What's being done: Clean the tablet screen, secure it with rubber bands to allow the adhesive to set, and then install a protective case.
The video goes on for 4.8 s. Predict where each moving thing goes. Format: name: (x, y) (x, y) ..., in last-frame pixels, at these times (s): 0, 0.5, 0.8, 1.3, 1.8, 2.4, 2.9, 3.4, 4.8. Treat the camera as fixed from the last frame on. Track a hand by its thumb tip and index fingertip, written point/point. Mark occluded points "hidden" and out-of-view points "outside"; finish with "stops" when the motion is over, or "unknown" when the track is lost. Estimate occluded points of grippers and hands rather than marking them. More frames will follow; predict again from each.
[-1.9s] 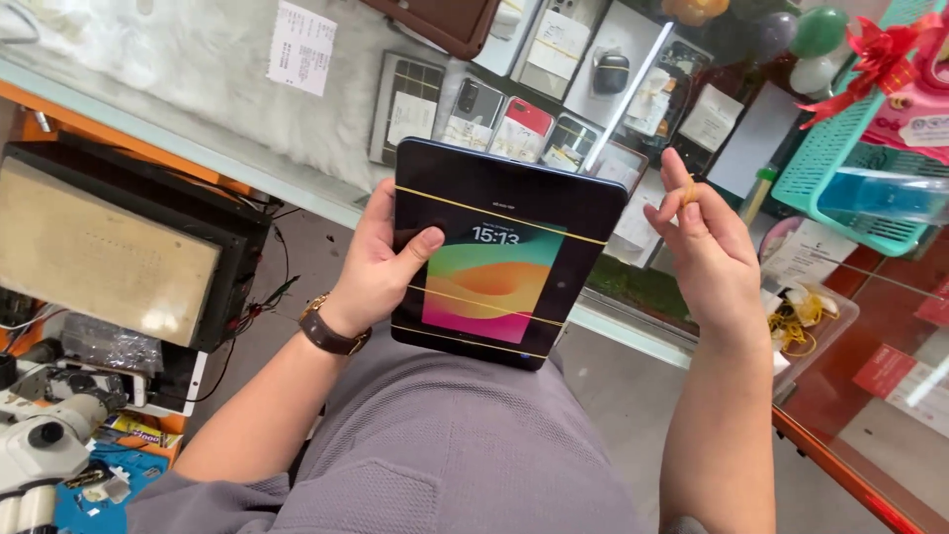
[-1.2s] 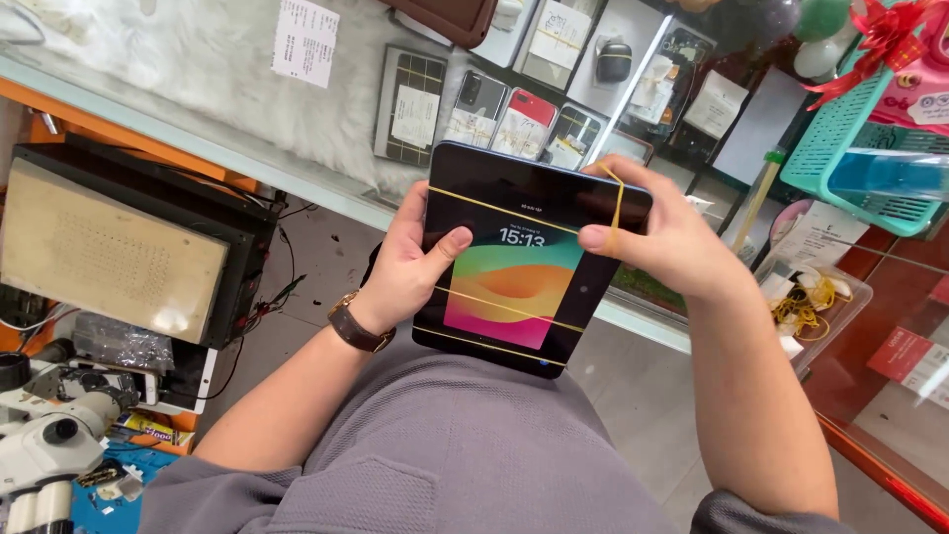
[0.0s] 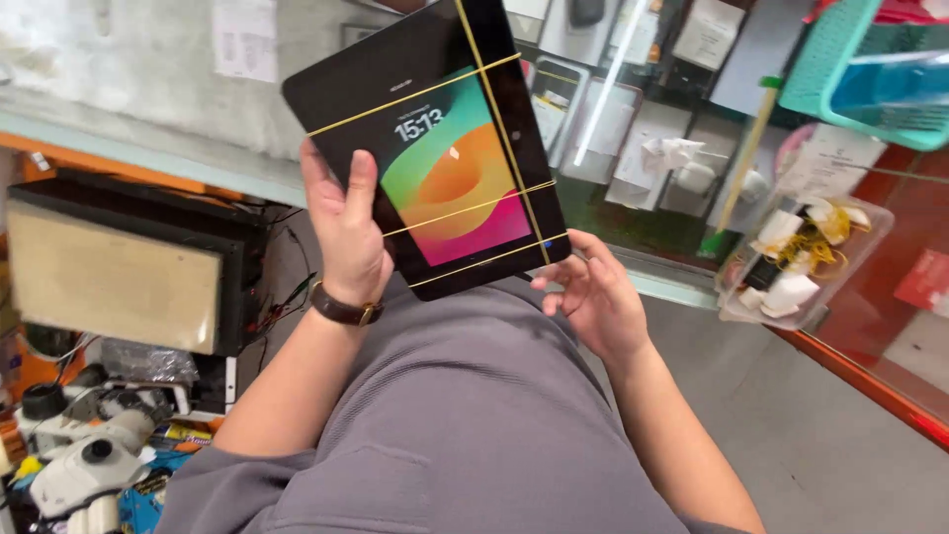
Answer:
black tablet: (440, 151) (445, 167) (459, 168) (460, 171) (459, 157) (473, 158) (465, 148) (512, 93) (538, 303)
yellow rubber band: (504, 133) (509, 162) (522, 165) (522, 170) (522, 159) (533, 160) (533, 140) (609, 83) (456, 316)
yellow rubber band: hidden hidden hidden hidden (839, 239) (846, 241) (825, 275) (548, 267) (628, 207)
left hand: (358, 154)/(329, 123) (382, 158)/(357, 127) (403, 153)/(383, 120) (408, 149)/(390, 114) (404, 142)/(384, 109) (414, 139)/(395, 106) (391, 126)/(362, 95) (385, 91)/(359, 46) (586, 202)/(571, 211)
right hand: (604, 264)/(565, 237) (828, 267)/(828, 261) (808, 258)/(826, 247) (805, 253)/(810, 255) (840, 253)/(841, 256) (788, 230)/(787, 235) (808, 308)/(808, 292) (533, 257)/(547, 288) (611, 215)/(660, 234)

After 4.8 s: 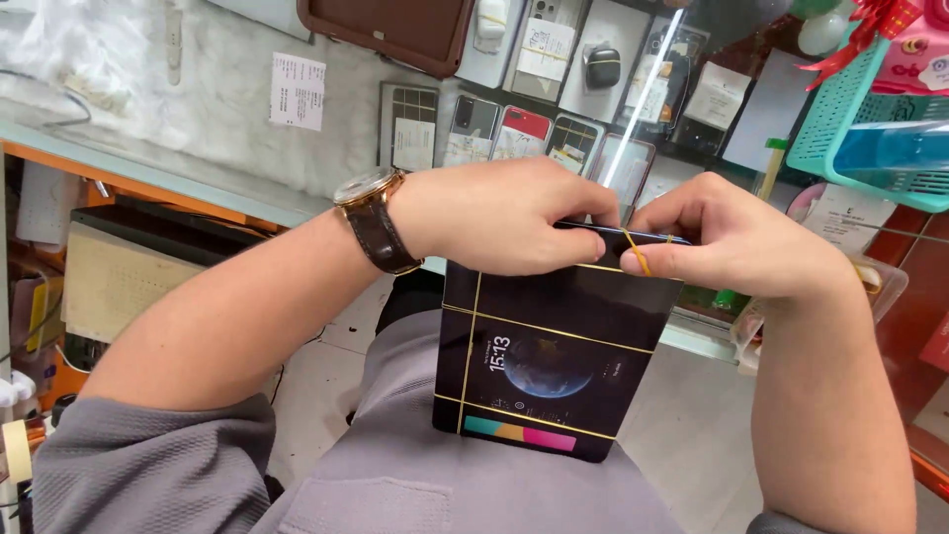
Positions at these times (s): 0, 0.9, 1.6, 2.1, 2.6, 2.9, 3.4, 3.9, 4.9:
black tablet: (549, 341) (422, 310) (446, 304) (440, 283) (502, 309) (502, 309) (464, 172) (508, 125) (605, 320)
yellow rubber band: (470, 349) (369, 367) (392, 345) (386, 319) (438, 328) (432, 326) (457, 243) (512, 199) (541, 332)
yellow rubber band: (638, 254) (475, 293) (477, 292) (470, 268) (536, 298) (536, 297) (473, 145) (501, 85) (643, 320)
brown tablet case: (389, 27) (389, 27) (389, 27) (389, 27) (389, 27) (389, 27) (389, 27) (389, 27) outside
left hand: (595, 248)/(583, 256) (381, 255)/(404, 212) (421, 236)/(452, 192) (387, 132)/(464, 173) (488, 139)/(539, 149) (498, 157)/(532, 166) (335, 136)/(333, 113) (360, 123)/(392, 105) outside
right hand: (620, 261)/(668, 280) (547, 400)/(558, 413) (569, 272)/(547, 215) (497, 381)/(478, 340) (614, 160)/(588, 125) (607, 167)/(595, 171) (577, 268)/(551, 245) (653, 202)/(627, 176) (616, 391)/(625, 362)

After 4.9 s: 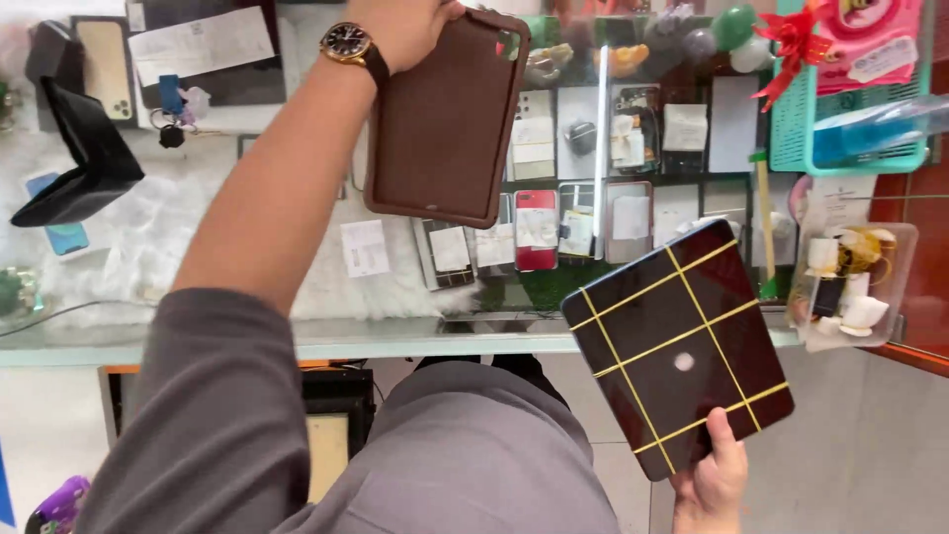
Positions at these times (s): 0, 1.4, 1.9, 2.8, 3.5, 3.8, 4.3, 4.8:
black tablet: (679, 349) (558, 312) (539, 301) (559, 292) (545, 296) (551, 294) (547, 306) (543, 316)
yellow rubber band: (626, 378) (555, 356) (536, 345) (553, 343) (546, 341) (551, 341) (550, 355) (551, 363)
yellow rubber band: (713, 338) (561, 285) (541, 279) (557, 274) (544, 274) (550, 272) (548, 289) (543, 299)
brown tablet case: (445, 119) (482, 284) (501, 290) (489, 306) (543, 302) (555, 290) (544, 296) (541, 305)
left hand: (457, 4)/(434, 20) (455, 295)/(456, 275) (448, 323)/(457, 313) (470, 340)/(467, 313) (492, 328)/(481, 325) (489, 328)/(481, 323) (480, 343)/(473, 333) (483, 351)/(478, 346)
right hand: (719, 412)/(713, 380) (611, 313)/(604, 308) (579, 290)/(599, 282) (603, 288)/(626, 284) (626, 268)/(642, 258) (641, 255)/(630, 231) (645, 257)/(629, 253) (642, 264)/(625, 242)

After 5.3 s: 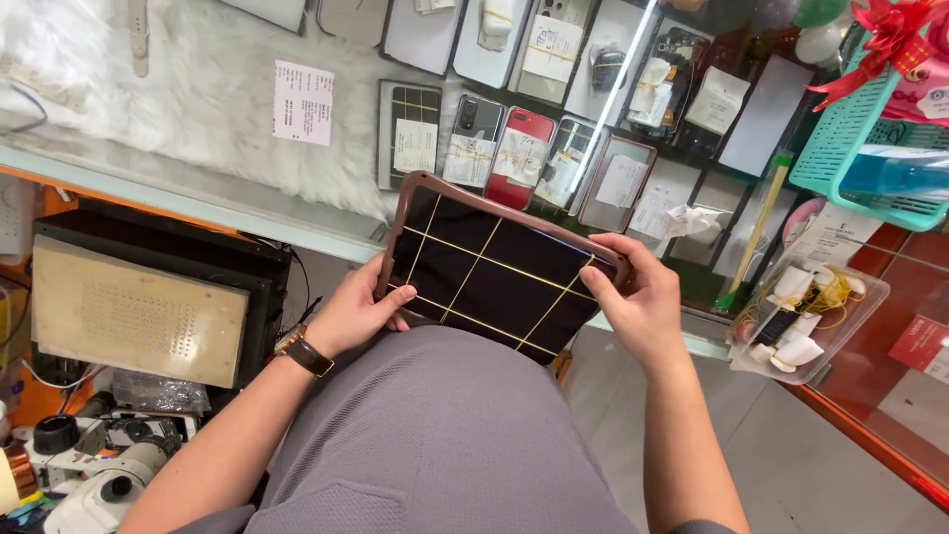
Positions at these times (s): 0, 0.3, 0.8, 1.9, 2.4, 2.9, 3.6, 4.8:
black tablet: (497, 274) (500, 271) (508, 283) (624, 367) (633, 363) (616, 355) (617, 365) (536, 221)
yellow rubber band: (482, 323) (482, 323) (489, 330) (685, 402) (681, 415) (672, 406) (662, 419) (629, 240)
yellow rubber band: (501, 264) (505, 262) (513, 276) (561, 348) (548, 346) (545, 343) (535, 350) (487, 254)
brown tablet case: (497, 267) (500, 265) (509, 277) (621, 365) (630, 358) (613, 350) (617, 363) (536, 217)
left hand: (412, 286)/(408, 278) (415, 285)/(412, 279) (417, 293)/(421, 281) (616, 288)/(617, 214) (593, 292)/(602, 199) (599, 307)/(613, 205) (554, 293)/(558, 222) (450, 185)/(423, 122)
right hand: (585, 269)/(598, 239) (592, 267)/(602, 250) (598, 291)/(605, 255) (725, 274)/(711, 277) (824, 333)/(785, 320) (744, 345)/(758, 310) (841, 363)/(801, 312) (632, 267)/(661, 228)

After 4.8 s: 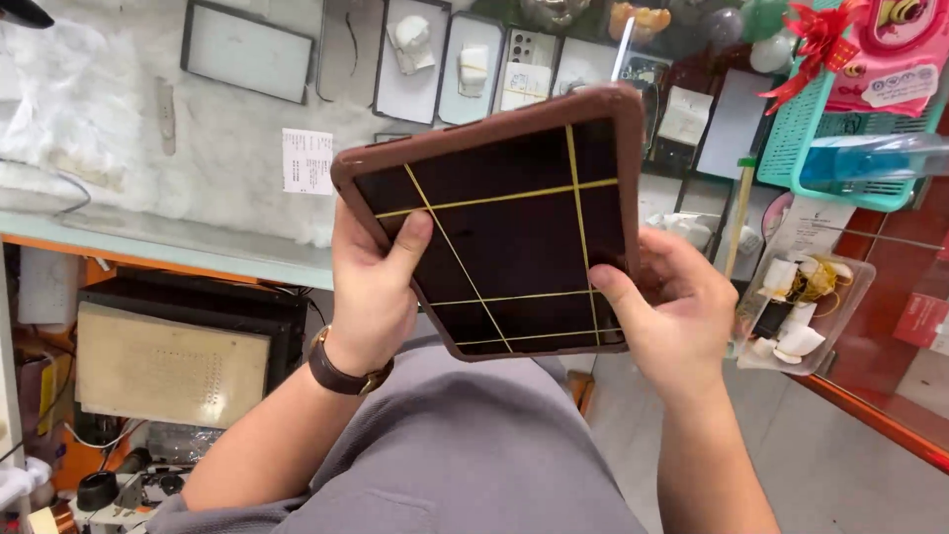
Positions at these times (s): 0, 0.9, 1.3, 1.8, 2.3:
black tablet: (501, 237) (435, 91) (407, 10) outside (309, 3)
yellow rubber band: (583, 245) (486, 85) outside outside hidden
yellow rubber band: (463, 270) (416, 96) (392, 24) outside hidden
brown tablet case: (501, 234) (435, 91) (408, 12) outside (310, 6)
white paper receipt: (308, 160) (308, 160) (308, 160) (277, 200) (476, 325)
left hand: (420, 214)/(396, 166) (317, 21)/(362, 21) (338, 157)/(288, 143) (295, 202)/(289, 180) (482, 323)/(498, 299)
right hand: (594, 269)/(617, 232) (513, 165)/(517, 136) (461, 91)/(489, 56) (428, 65)/(480, 50) (505, 312)/(504, 307)

